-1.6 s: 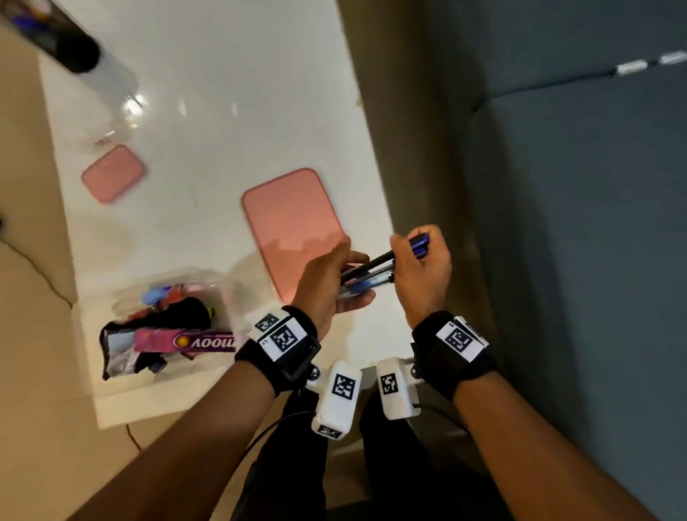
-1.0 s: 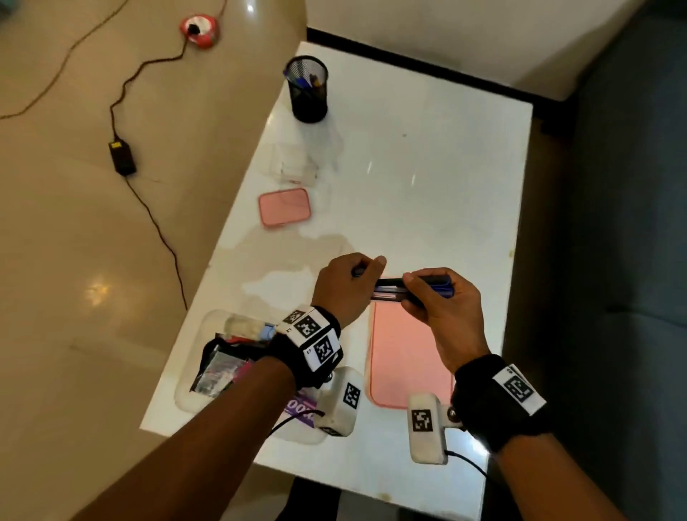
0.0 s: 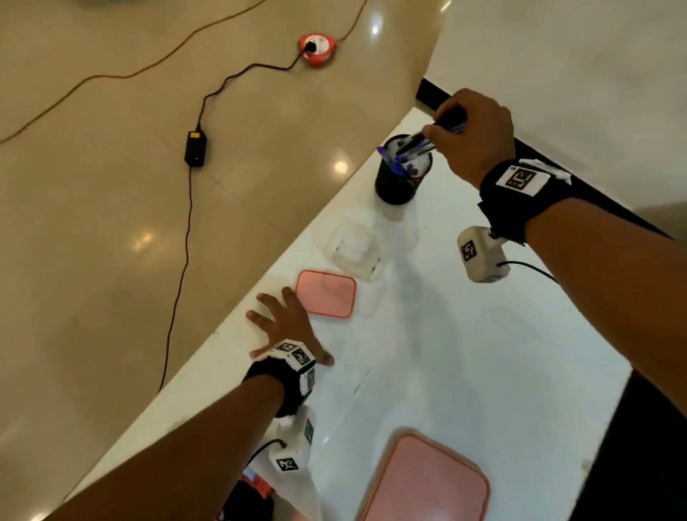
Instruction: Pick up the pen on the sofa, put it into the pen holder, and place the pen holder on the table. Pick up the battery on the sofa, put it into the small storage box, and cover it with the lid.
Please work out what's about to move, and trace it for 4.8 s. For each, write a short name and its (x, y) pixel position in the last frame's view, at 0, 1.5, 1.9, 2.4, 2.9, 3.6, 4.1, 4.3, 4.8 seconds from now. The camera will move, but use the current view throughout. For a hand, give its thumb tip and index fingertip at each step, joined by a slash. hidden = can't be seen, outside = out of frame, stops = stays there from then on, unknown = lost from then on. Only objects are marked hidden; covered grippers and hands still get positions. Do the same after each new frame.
bunch of blue and black pens: (429, 137) (413, 187) hidden hidden hidden hidden hidden hidden hidden
left hand: (336, 357)/(280, 291) (362, 391)/(350, 357) outside outside outside outside outside outside outside
right hand: (427, 124)/(439, 120) outside outside outside outside outside outside outside outside

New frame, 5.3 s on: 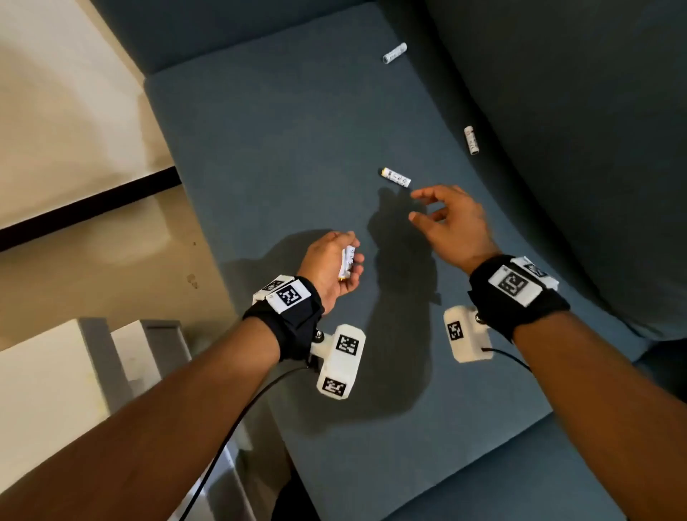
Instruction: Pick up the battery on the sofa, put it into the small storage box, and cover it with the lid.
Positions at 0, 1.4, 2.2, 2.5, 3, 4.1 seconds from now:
white battery: (395, 53) (395, 53) (354, 133) (346, 233) hidden hidden
left hand: (352, 236)/(356, 244) (316, 124)/(333, 135) (276, 133)/(302, 149) (343, 190)/(367, 207) (570, 509)/outside outside
right hand: (411, 214)/(410, 194) (337, 128)/(330, 118) (347, 148)/(341, 134) (358, 245)/(341, 189) outside outside

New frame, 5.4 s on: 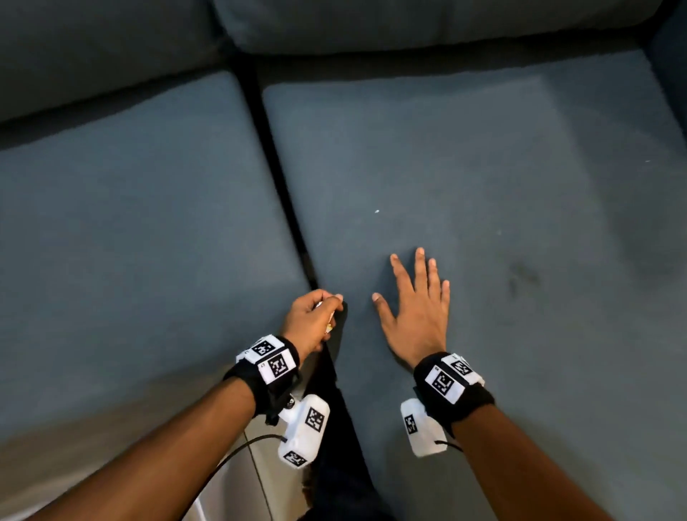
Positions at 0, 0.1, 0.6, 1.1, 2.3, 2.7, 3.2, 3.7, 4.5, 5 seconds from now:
left hand: (340, 296)/(341, 309) (324, 321)/(325, 337) outside outside outside outside outside outside outside outside
right hand: (378, 296)/(396, 259) (371, 325)/(387, 286) outside outside outside outside outside outside outside outside

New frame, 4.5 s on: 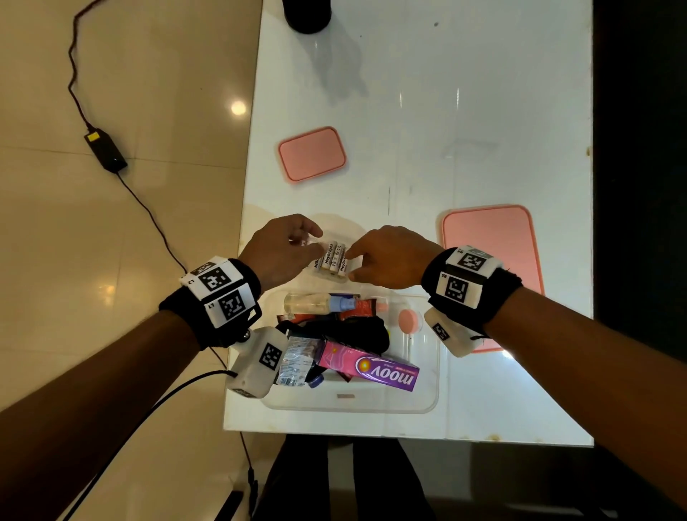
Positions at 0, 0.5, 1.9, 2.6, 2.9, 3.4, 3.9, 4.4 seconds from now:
small clear plastic box: (331, 256) (322, 254) (309, 229) stops
small pink lid: (311, 154) (311, 154) (333, 160) (314, 226) (309, 226) stops
left hand: (329, 243)/(323, 237) (292, 244)/(288, 237) (298, 259)/(294, 207) (283, 262)/(279, 211) (287, 241)/(279, 207) stops
right hand: (347, 272)/(345, 255) (376, 250)/(371, 235) (343, 167)/(344, 159) (323, 256)/(312, 214) (326, 260)/(309, 197) (320, 258)/(305, 195) (320, 259)/(312, 206) (324, 258)/(313, 206)

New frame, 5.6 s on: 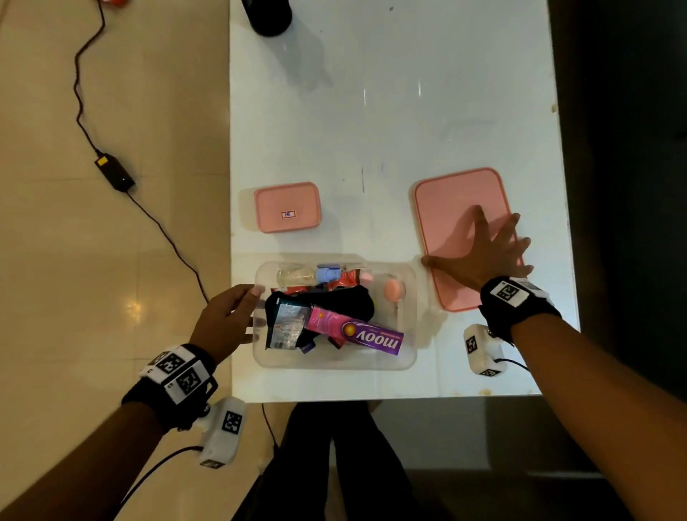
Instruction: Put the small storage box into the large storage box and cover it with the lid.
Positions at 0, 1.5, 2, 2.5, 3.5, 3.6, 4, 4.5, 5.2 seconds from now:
small clear plastic box: (288, 211) (293, 213) (266, 229) (334, 299) (326, 304) hidden hidden hidden hidden
small pink lid: (288, 207) (295, 209) (268, 225) (334, 295) (327, 300) hidden hidden hidden hidden
large pink lid: (470, 238) (367, 264) (371, 260) (372, 267) (339, 291) (327, 301) (273, 335) (282, 317) (274, 319)
large clear storage box: (335, 315) (335, 315) (335, 315) (335, 315) (335, 315) (335, 315) (300, 317) (307, 313) (306, 314)
left hand: (259, 288)/(269, 293) (284, 241)/(305, 178) (261, 267)/(279, 189) (321, 328)/(343, 276) (281, 310)/(285, 268) (234, 294)/(235, 260) (228, 295)/(237, 279) (232, 292)/(235, 267) (236, 299)/(231, 262)
right hand: (423, 262)/(481, 208) (388, 285)/(399, 270) (385, 291)/(392, 275) (384, 289)/(393, 273) (370, 326)/(371, 286) (354, 335)/(348, 293) (288, 380)/(278, 332) (289, 365)/(290, 315) (321, 303)/(355, 264)

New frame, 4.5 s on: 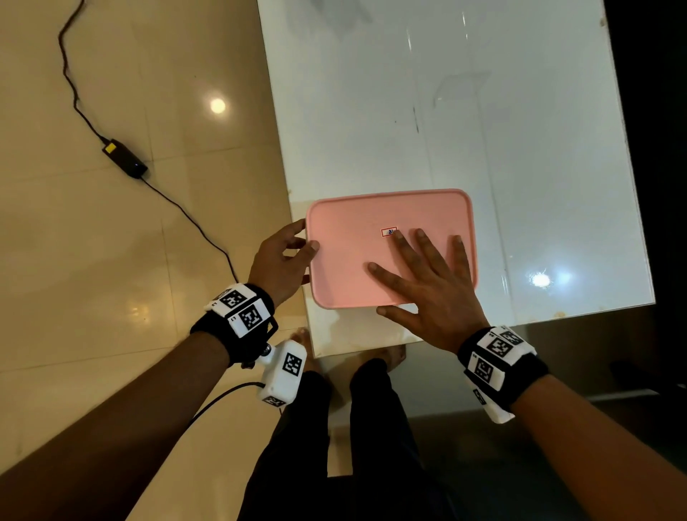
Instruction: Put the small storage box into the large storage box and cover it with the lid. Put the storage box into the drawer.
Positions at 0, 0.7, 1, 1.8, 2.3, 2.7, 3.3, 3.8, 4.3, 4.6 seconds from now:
large pink lid: (391, 248) (388, 250) (390, 249) (390, 243) (385, 225) (378, 200) (374, 204) (228, 261) (152, 196) (150, 162)
large clear storage box: (389, 255) (387, 256) (387, 258) (381, 253) (376, 241) (373, 222) (372, 217) (241, 266) (169, 210) (165, 177)
left hand: (313, 241)/(308, 219) (319, 247)/(305, 213) (341, 307)/(302, 215) (320, 188)/(326, 191) (341, 150)/(343, 154) (354, 136)/(359, 115) (361, 138)/(357, 132) (211, 202)/(229, 178) (146, 141)/(160, 137) (148, 110)/(160, 105)
right hand: (382, 306)/(377, 256) (409, 239)/(437, 196) (407, 238)/(438, 197) (407, 233)/(442, 195) (403, 223)/(451, 202) (382, 212)/(431, 229) (381, 213)/(443, 245) (247, 283)/(310, 318) (199, 240)/(209, 248) (243, 220)/(263, 226)

